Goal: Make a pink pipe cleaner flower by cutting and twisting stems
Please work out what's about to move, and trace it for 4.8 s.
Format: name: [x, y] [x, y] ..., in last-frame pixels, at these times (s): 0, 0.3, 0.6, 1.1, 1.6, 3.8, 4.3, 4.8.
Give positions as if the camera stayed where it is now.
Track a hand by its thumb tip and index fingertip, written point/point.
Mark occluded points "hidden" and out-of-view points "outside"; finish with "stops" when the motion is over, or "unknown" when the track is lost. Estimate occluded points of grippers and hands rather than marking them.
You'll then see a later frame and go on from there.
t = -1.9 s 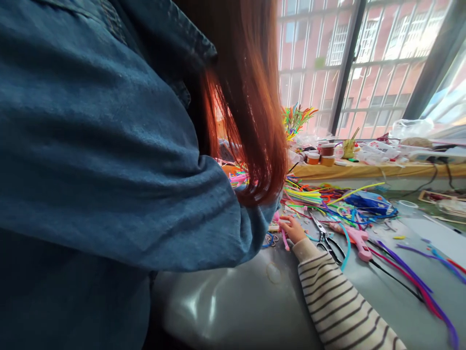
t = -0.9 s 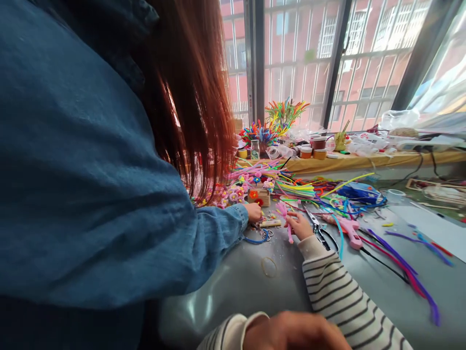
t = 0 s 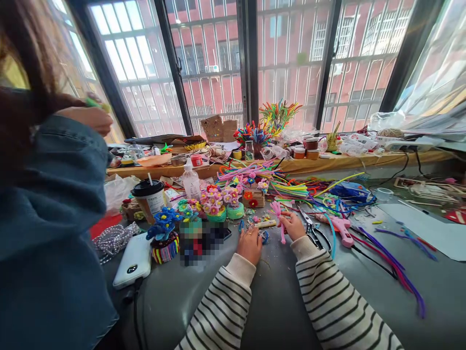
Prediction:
pink pipe cleaner flower bundle: [280, 218] [279, 219] [277, 220] [277, 220] [276, 220] [269, 222] stops
left hand: [260, 238]/[261, 230] [246, 204]/[246, 198] [242, 190]/[237, 187] [244, 188]/[240, 180] [247, 187]/[246, 182] [166, 220]/[163, 209] unknown
right hand: [280, 217]/[281, 215] [279, 217]/[280, 214] [277, 216]/[278, 214] [276, 216]/[277, 214] [275, 216]/[276, 214] [268, 221]/[267, 221] stops

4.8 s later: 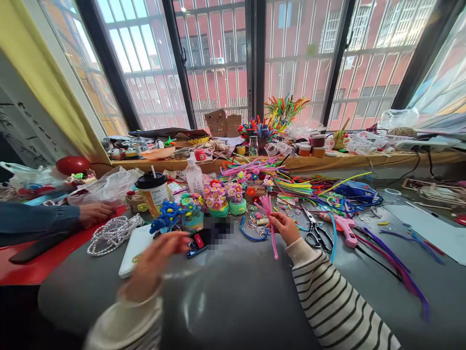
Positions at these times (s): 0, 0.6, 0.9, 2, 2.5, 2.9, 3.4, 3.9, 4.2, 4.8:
pink pipe cleaner flower bundle: [270, 219] [262, 227] [262, 228] [262, 228] [260, 227] [260, 227] [259, 228] stops
left hand: [199, 243]/[203, 238] [260, 223]/[260, 222] [260, 224]/[261, 223] [262, 223]/[260, 224] [260, 223]/[258, 222] [261, 225]/[258, 222] [261, 227]/[259, 222] [262, 226]/[264, 222] [263, 228]/[263, 223] [263, 229]/[262, 226]
right hand: [270, 217]/[269, 217] [265, 223]/[263, 222] [266, 222]/[266, 223] [267, 221]/[267, 222] [267, 225]/[262, 225] [266, 225]/[263, 222] [265, 224]/[265, 225] [266, 222]/[267, 225] [264, 227]/[266, 226] [268, 222]/[270, 225]

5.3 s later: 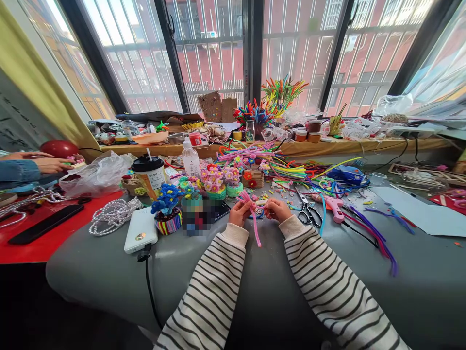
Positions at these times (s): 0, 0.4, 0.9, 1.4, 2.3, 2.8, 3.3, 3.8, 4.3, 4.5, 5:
pink pipe cleaner flower bundle: [252, 209] [249, 207] [256, 212] [263, 208] [258, 214] [256, 214] [262, 209] [259, 215] [261, 218] stops
left hand: [251, 203]/[250, 203] [248, 201]/[247, 201] [258, 208]/[254, 210] [254, 205]/[253, 205] [256, 209]/[252, 210] [254, 207]/[250, 207] [248, 203]/[249, 205] [256, 209]/[256, 208] [261, 213]/[261, 214] stops
right hand: [265, 206]/[267, 208] [262, 214]/[262, 219] [261, 213]/[257, 220] [263, 204]/[261, 212] [257, 216]/[261, 227] [257, 212]/[258, 223] [262, 202]/[263, 214] [257, 213]/[260, 223] [259, 207]/[262, 209] stops

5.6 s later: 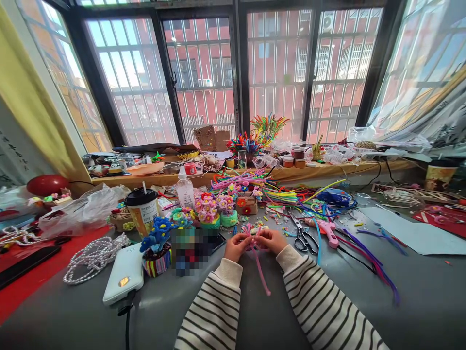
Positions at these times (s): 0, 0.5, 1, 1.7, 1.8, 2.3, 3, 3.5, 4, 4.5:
pink pipe cleaner flower bundle: [254, 244] [256, 244] [256, 240] [260, 239] [259, 240] [259, 243] [259, 239] [261, 237] [260, 238] [253, 236]
right hand: [256, 238]/[257, 241] [253, 246]/[253, 247] [255, 235]/[253, 238] [259, 233]/[260, 236] [259, 234]/[258, 236] [258, 235]/[258, 239] [258, 233]/[257, 238] [262, 229]/[261, 232] [259, 234]/[258, 236] [262, 233]/[262, 230]

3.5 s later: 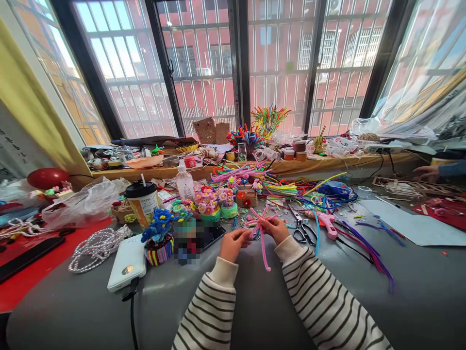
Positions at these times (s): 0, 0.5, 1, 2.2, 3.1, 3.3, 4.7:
left hand: [252, 233]/[253, 233] [248, 225]/[248, 224] [250, 223]/[250, 222] [255, 227]/[249, 225] [251, 225]/[242, 223] [252, 225]/[242, 223] [254, 228]/[245, 224]

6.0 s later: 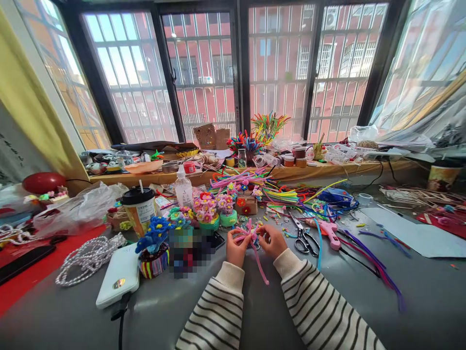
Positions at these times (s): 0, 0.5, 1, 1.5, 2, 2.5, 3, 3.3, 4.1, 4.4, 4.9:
pink pipe cleaner flower bundle: [250, 237] [251, 237] [240, 234] [236, 233] [241, 235] [247, 236] [248, 237] [249, 237] [250, 237] [254, 231] [248, 229]
left hand: [251, 235]/[239, 232] [252, 235]/[240, 232] [239, 231]/[229, 230] [235, 230]/[225, 230] [241, 233]/[231, 231] [246, 235]/[236, 231] [247, 235]/[235, 232] [247, 235]/[238, 230] [248, 235]/[237, 232] [241, 229]/[242, 225] [253, 233]/[253, 229]
right hand: [259, 237]/[256, 234] [256, 237]/[256, 239] [255, 243]/[258, 247] [255, 266]/[255, 265] [266, 229]/[264, 220] [251, 237]/[251, 238] [253, 235]/[253, 239] [256, 231]/[254, 232] [253, 238]/[252, 236] [259, 230]/[258, 229] [256, 233]/[254, 231]

